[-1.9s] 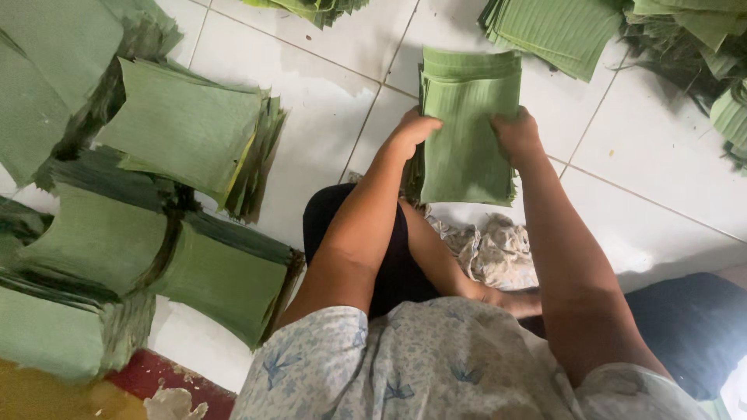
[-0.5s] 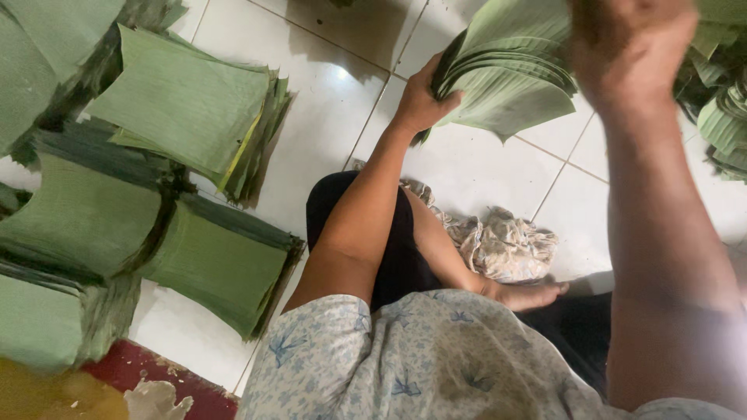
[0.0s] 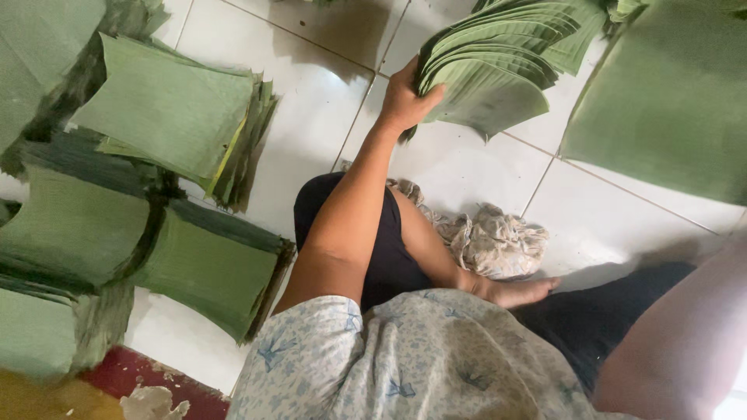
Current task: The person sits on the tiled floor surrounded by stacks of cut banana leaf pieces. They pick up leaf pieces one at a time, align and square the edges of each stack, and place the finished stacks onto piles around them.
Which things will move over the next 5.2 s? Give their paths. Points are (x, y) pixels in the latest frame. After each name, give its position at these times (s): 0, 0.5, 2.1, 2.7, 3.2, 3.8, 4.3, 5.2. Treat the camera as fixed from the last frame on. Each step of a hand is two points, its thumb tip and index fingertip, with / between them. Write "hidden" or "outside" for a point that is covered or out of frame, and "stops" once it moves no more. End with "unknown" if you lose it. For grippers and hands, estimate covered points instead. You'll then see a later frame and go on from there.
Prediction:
stack of cut banana leaves: (493, 68) (490, 69) (471, 79) (476, 83) (502, 97) (510, 99) (494, 107) (449, 48)
left hand: (441, 85)/(438, 56) (440, 89)/(436, 56) (435, 82)/(429, 60) (439, 84)/(435, 72) (458, 106)/(457, 73) (461, 111)/(464, 73) (451, 106)/(452, 85) (403, 74)/(396, 46)

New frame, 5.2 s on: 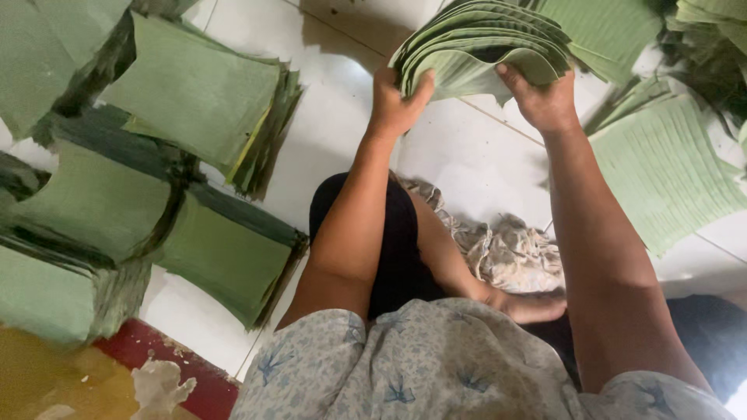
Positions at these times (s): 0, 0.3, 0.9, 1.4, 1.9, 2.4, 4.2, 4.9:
stack of cut banana leaves: (484, 49) (477, 53) (467, 62) (494, 62) (478, 60) (403, 62) (413, 59) (406, 49)
stack of pale banana leaf sheets: hidden hidden hidden hidden (629, 103) (469, 115) stops
left hand: (433, 74)/(428, 44) (436, 78)/(427, 41) (445, 84)/(430, 41) (452, 91)/(427, 39) (428, 59)/(421, 30) (378, 73)/(369, 28) (373, 51)/(367, 44) (364, 54)/(355, 45)
right hand: (499, 78)/(508, 62) (507, 54)/outside (502, 55)/(498, 41) (568, 38)/(577, 10) (654, 66)/(678, 35) (507, 111)/(551, 70) (668, 134)/(690, 120) unknown

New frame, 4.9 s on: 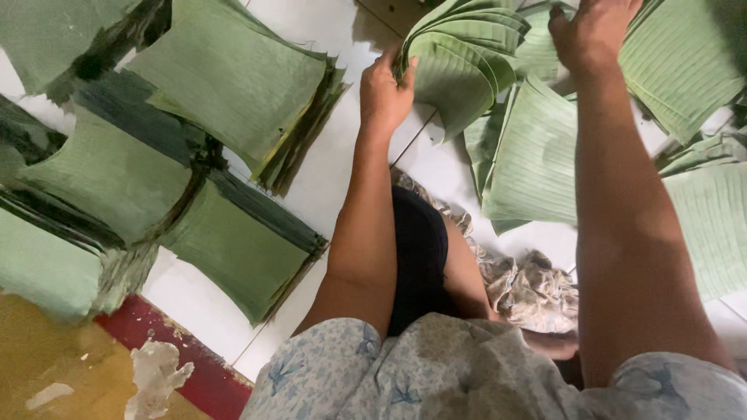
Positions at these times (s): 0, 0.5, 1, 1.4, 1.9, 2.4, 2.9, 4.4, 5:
stack of cut banana leaves: (461, 61) (511, 75) (535, 139) (530, 150) (531, 158) (546, 156) (573, 142) (575, 158) (525, 136)
left hand: (415, 59)/(407, 46) (450, 79)/(447, 35) (513, 101)/(513, 94) (521, 92)/(502, 92) (510, 88)/(508, 95) (522, 144)/(522, 127) (519, 140)/(534, 106) (530, 136)/(533, 119) (488, 106)/(490, 83)

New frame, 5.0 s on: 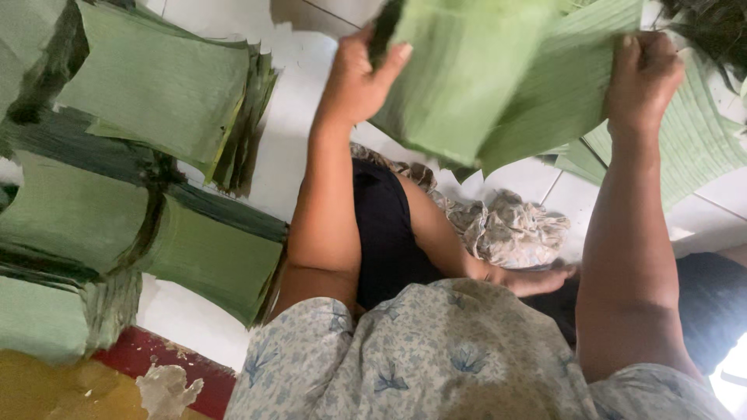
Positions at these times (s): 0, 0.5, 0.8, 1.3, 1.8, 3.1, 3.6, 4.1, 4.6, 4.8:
stack of cut banana leaves: (461, 76) (533, 129) (518, 159) (546, 100) (512, 81) (92, 178) (86, 201) (69, 216) stops
stack of pale banana leaf sheets: (472, 105) (472, 105) (472, 105) (472, 105) (472, 105) (472, 105) (472, 105) (472, 105) (472, 105) (497, 86)
left hand: (407, 48)/(403, 26) (483, 97)/(497, 71) (479, 126)/(482, 114) (485, 68)/(480, 39) (459, 83)/(464, 53) (118, 209)/(105, 206) (115, 219)/(78, 223) (187, 201)/(191, 205) (274, 160)/(269, 137) (389, 99)/(390, 80)
right hand: (629, 48)/(625, 45) (620, 42)/(621, 40) (721, 14)/(709, 14) (663, 92)/(600, 48) (527, 100)/(534, 84) (441, 81)/(436, 64) (499, 118)/(500, 102) (508, 148)/(507, 131) (542, 114)/(526, 120) (527, 104)/(532, 107)

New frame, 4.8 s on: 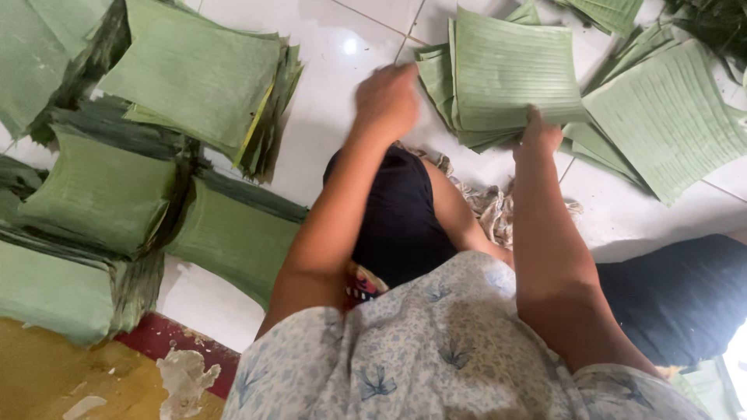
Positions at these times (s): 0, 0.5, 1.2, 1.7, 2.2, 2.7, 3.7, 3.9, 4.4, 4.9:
stack of large banana leaf sheets: (663, 119) (663, 119) (663, 119) (663, 119) (663, 119) (663, 119) (659, 105) (676, 114) (596, 106) (553, 70)
stack of pale banana leaf sheets: (511, 76) (512, 79) (539, 63) (525, 78) (276, 167) (249, 221) (233, 246) stops
left hand: (407, 92)/(408, 75) (474, 61)/(458, 28) (478, 63)/(489, 41) (478, 48)/(485, 40) (192, 153)/(167, 132) (226, 243)/(207, 237) (251, 187)/(229, 170) (391, 133)/(382, 100) (526, 106)/(538, 87) (486, 86)/(494, 70)
right hand: (536, 101)/(540, 105) (535, 98)/(527, 95) (535, 85)/(548, 66) (554, 94)/(548, 84) (490, 111)/(482, 93) (540, 153)/(534, 136) (672, 125)/(638, 123) (698, 144)/(688, 113) (616, 135)/(633, 119) (586, 73)/(597, 59)

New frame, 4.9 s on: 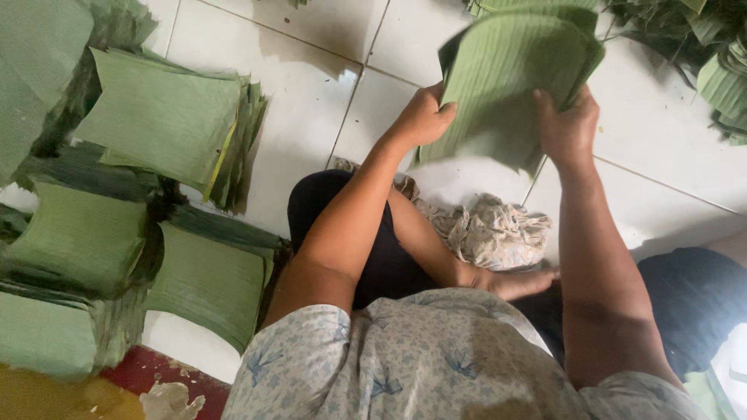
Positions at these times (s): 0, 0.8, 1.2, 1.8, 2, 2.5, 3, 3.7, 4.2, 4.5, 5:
stack of large banana leaf sheets: (514, 87) (511, 90) (529, 116) (503, 95) (497, 51) (485, 70) (438, 42) (400, 45) (393, 42) stops
stack of dark banana leaf sheets: (540, 31) (540, 31) (540, 31) (540, 31) (540, 31) (540, 31) (540, 31) outside outside (511, 77) (574, 163)
left hand: (451, 106)/(459, 90) (473, 101)/(473, 76) (501, 88)/(504, 49) (472, 69)/(475, 32) (458, 62)/(457, 30) (440, 71)/(439, 50) (394, 63)/(392, 41) (372, 84)/(350, 67) (501, 115)/(495, 42) (495, 114)/(525, 87) (495, 163)/(518, 114)
right hand: (544, 89)/(554, 75) (532, 108)/(535, 96) (562, 93)/(559, 81) (544, 80)/(537, 77) (538, 82)/(539, 82) (504, 89)/(510, 68) (478, 69)/(479, 55) (523, 22)/outside (588, 28)/(591, 15) (595, 111)/(586, 92) (554, 183)/(592, 133)

